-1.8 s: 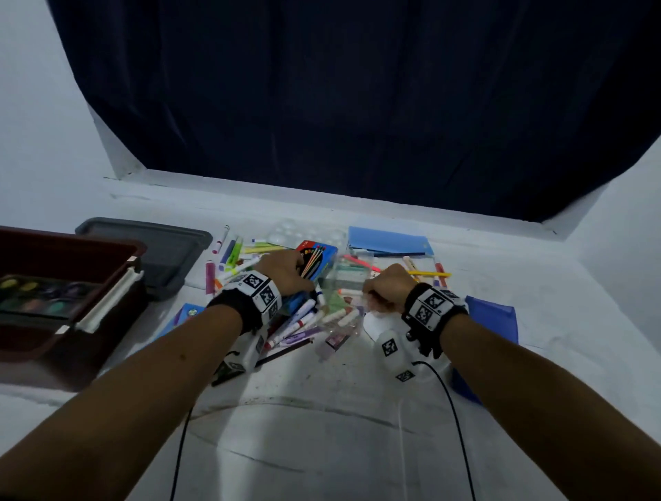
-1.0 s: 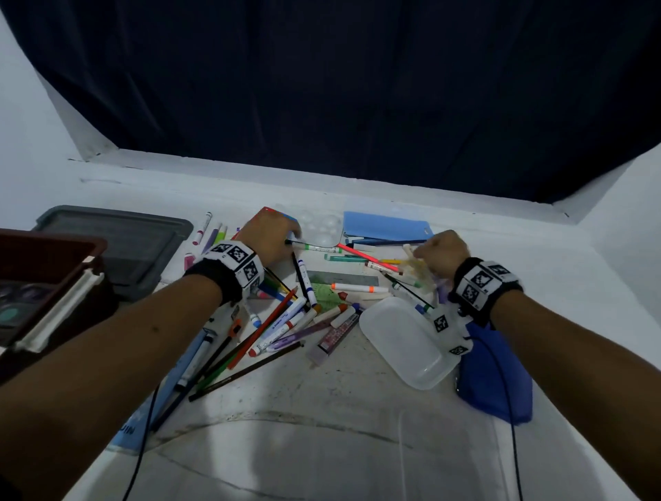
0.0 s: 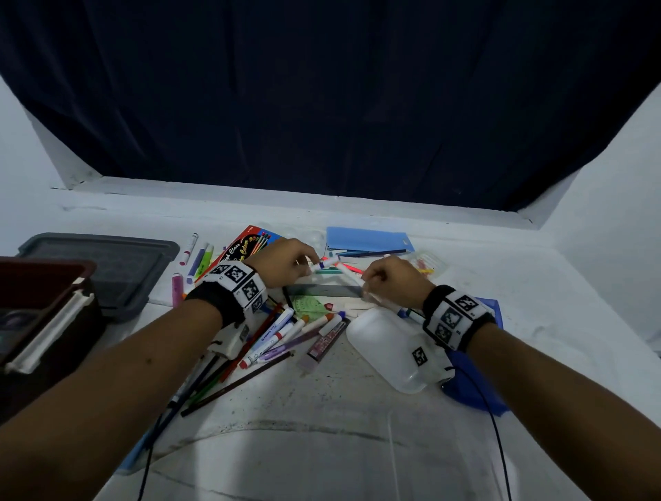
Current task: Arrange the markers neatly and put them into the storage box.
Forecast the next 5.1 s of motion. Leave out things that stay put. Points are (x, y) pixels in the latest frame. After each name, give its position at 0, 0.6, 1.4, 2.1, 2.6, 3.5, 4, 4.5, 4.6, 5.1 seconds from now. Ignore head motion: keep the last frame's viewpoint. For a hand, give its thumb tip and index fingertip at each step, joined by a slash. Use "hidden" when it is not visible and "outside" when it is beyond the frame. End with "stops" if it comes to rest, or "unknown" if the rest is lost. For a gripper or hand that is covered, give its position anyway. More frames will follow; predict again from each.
white marker with dark blue ends: (311, 265) (330, 384) (308, 480) (312, 485) (308, 482) (310, 477) stops
white marker with orange ends: (351, 275) (437, 391) (447, 498) (446, 497) (442, 496) (437, 491) outside outside (408, 500) outside
left hand: (308, 268)/(317, 264) (333, 387)/(336, 363) (341, 496)/(324, 436) outside/(314, 453) outside/(320, 431) outside/(315, 431) outside/(314, 431) stops
right hand: (368, 283)/(365, 289) (439, 400)/(435, 394) outside/(442, 492) outside outside outside (464, 500)/(443, 479) (408, 483)/(415, 486) (401, 484)/(413, 467) outside/(406, 485)

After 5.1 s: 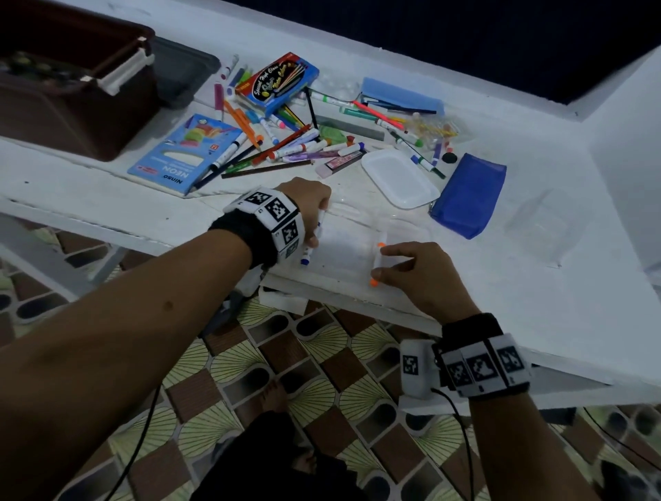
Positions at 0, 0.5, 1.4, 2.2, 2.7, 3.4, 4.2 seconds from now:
white marker with orange ends: (377, 262) (380, 255) (378, 258) (382, 249) stops
white marker with dark green ends: hidden hidden hidden hidden hidden (419, 130) (447, 131)
left hand: (315, 245)/(320, 209) (315, 244)/(321, 208) (314, 245)/(322, 209) (326, 233)/(331, 198) (347, 140)/(340, 140) (365, 123)/(362, 126) (383, 129)/(388, 129)
right hand: (372, 269)/(381, 248) (372, 272)/(379, 246) (367, 310)/(380, 221) (374, 279)/(383, 221) (434, 156)/(438, 166) (432, 147)/(438, 155) (455, 147)/(465, 151)

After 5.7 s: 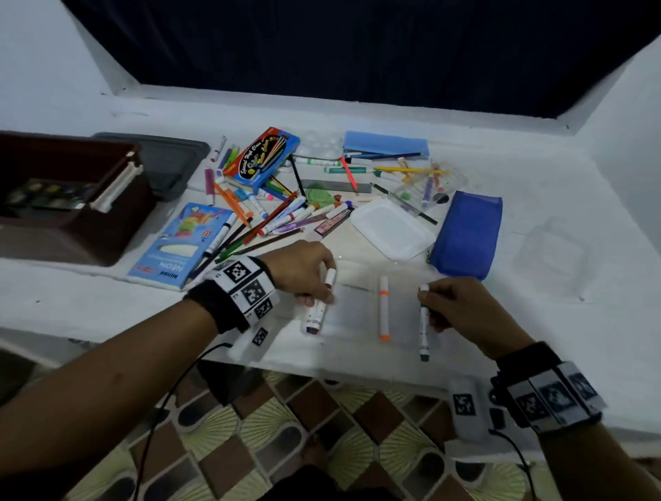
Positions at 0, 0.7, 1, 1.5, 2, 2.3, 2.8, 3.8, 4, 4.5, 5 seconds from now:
white marker with dark green ends: (423, 322) (404, 322) (401, 314) (403, 308) (390, 307) stops
clear plastic packaging: (421, 186) (421, 186) (421, 186) (421, 186) (421, 186) (421, 186) (421, 186) (427, 189) (429, 193) (483, 186) (485, 195)
left hand: (335, 301)/(333, 278) (338, 302)/(330, 274) (333, 304)/(327, 276) (336, 304)/(328, 273) (335, 305)/(330, 274) (334, 306)/(327, 275) (334, 305)/(328, 274) (347, 266)/(328, 262) (361, 210)/(340, 214) (399, 183)/(397, 187) (360, 195)/(367, 188)
right hand: (419, 290)/(422, 310) (405, 289)/(412, 285) (402, 287)/(406, 285) (404, 290)/(406, 279) (386, 297)/(392, 279) (385, 299)/(391, 279) (388, 331)/(393, 296) (438, 213)/(441, 218) (430, 226)/(441, 219) (480, 204)/(484, 214) (436, 194)/(437, 193)

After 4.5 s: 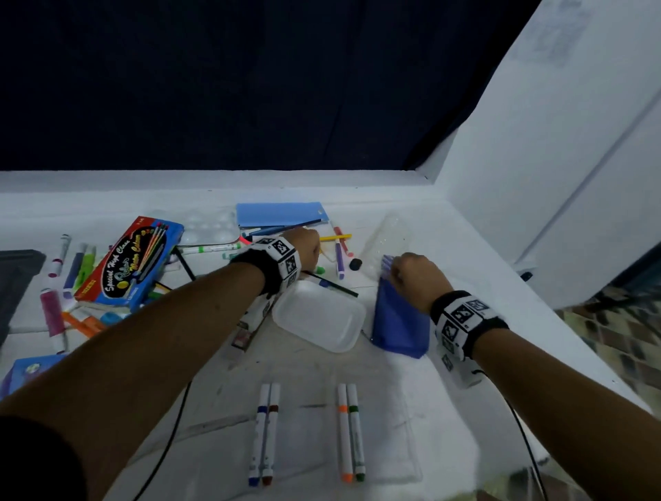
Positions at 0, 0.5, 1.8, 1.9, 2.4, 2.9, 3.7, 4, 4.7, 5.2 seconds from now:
red and blue colored pencil box: (130, 262) (130, 262) (74, 267) (63, 272) (40, 275) (23, 286) stops
white marker with black ends: (86, 401) (86, 401) (86, 401) (86, 401) (86, 401) (86, 401) (78, 413) (83, 394) (294, 414) (274, 436)
white marker with pink ends: hidden hidden (129, 312) (129, 312) (129, 312) (129, 312) (129, 312) (134, 311) (350, 372) (344, 405)
red-orange colored pencil: (164, 347) (164, 347) (164, 347) (152, 345) (125, 325) (141, 316) (168, 283) (175, 273) stops
left hand: (312, 262)/(311, 265) (273, 280)/(278, 270) (78, 327)/(92, 303) (70, 324)/(79, 307) (55, 318)/(27, 311) (106, 322)/(89, 328) (102, 371)/(77, 373) (116, 341)/(79, 369) (308, 395)/(301, 375) (286, 417)/(271, 402)
right hand: (395, 271)/(399, 279) (352, 267)/(351, 264) (188, 316)/(187, 316) (191, 300)/(191, 303) (163, 280)/(163, 288) (149, 301)/(161, 294) (145, 310)/(151, 306) (175, 312)/(178, 307) (374, 389)/(379, 402) (360, 428)/(362, 427)

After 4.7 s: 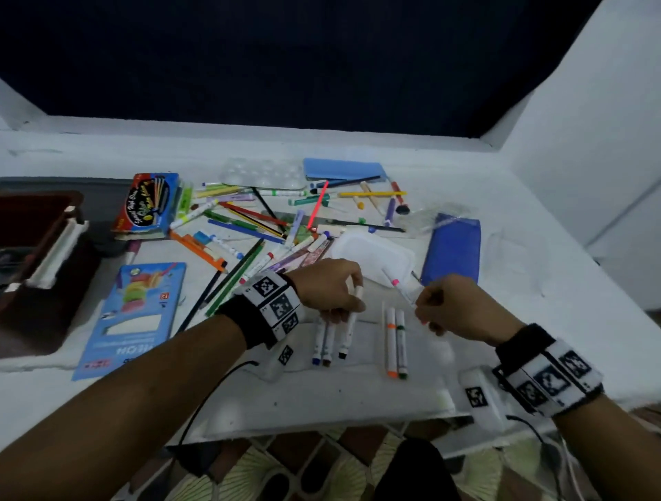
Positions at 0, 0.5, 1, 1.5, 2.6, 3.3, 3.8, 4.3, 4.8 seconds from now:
white marker with black ends: (350, 322) (332, 339) (315, 342) stops
white marker with pink ends: (403, 292) (393, 322) (392, 317) (393, 318) (401, 337) (397, 341) (389, 343) stops
left hand: (364, 306)/(359, 291) (344, 323)/(332, 311) (331, 325)/(322, 314) (334, 336)/(319, 310) (327, 344)/(320, 307) stops
right hand: (422, 312)/(426, 322) (406, 343)/(407, 343) (405, 343)/(404, 342) (405, 343)/(404, 341) (386, 335)/(388, 303) (390, 348)/(384, 304) (384, 350)/(377, 303) (388, 352)/(382, 310) (384, 353)/(378, 313)

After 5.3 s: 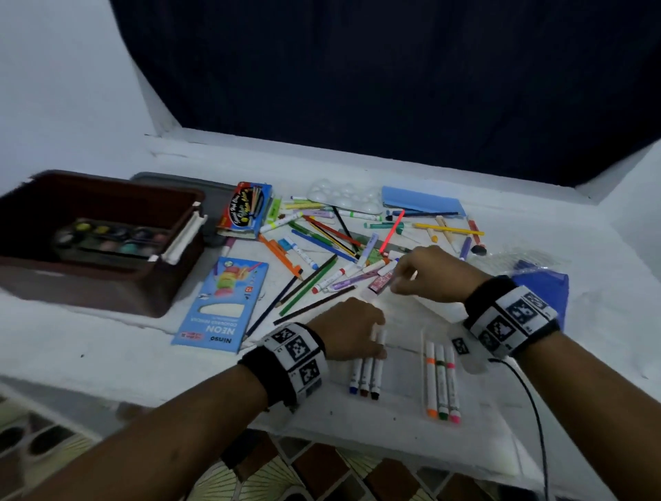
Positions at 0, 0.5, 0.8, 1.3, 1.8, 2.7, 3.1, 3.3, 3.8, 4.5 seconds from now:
white marker with yellow ends: (280, 221) (280, 221) (280, 221) (280, 221) (313, 258) (396, 352) (391, 359) (390, 363) (394, 371) (391, 370)
white marker with light blue ends: (304, 256) (299, 251) (303, 256) (353, 240) (360, 230) (458, 346) stops
left hand: (386, 351)/(381, 322) (275, 304)/(272, 297) (281, 274)/(279, 270) (281, 229)/(279, 224) (309, 218)/(319, 213) (379, 348)/(400, 354) (386, 355)/(400, 355) (388, 358)/(401, 356) (394, 364)/(400, 362) (393, 367)/(394, 357)
right hand: (390, 288)/(403, 287) (299, 257)/(314, 253) (311, 260)/(318, 257) (367, 250)/(374, 248) (369, 247)/(379, 249) (460, 365)/(461, 364) stops

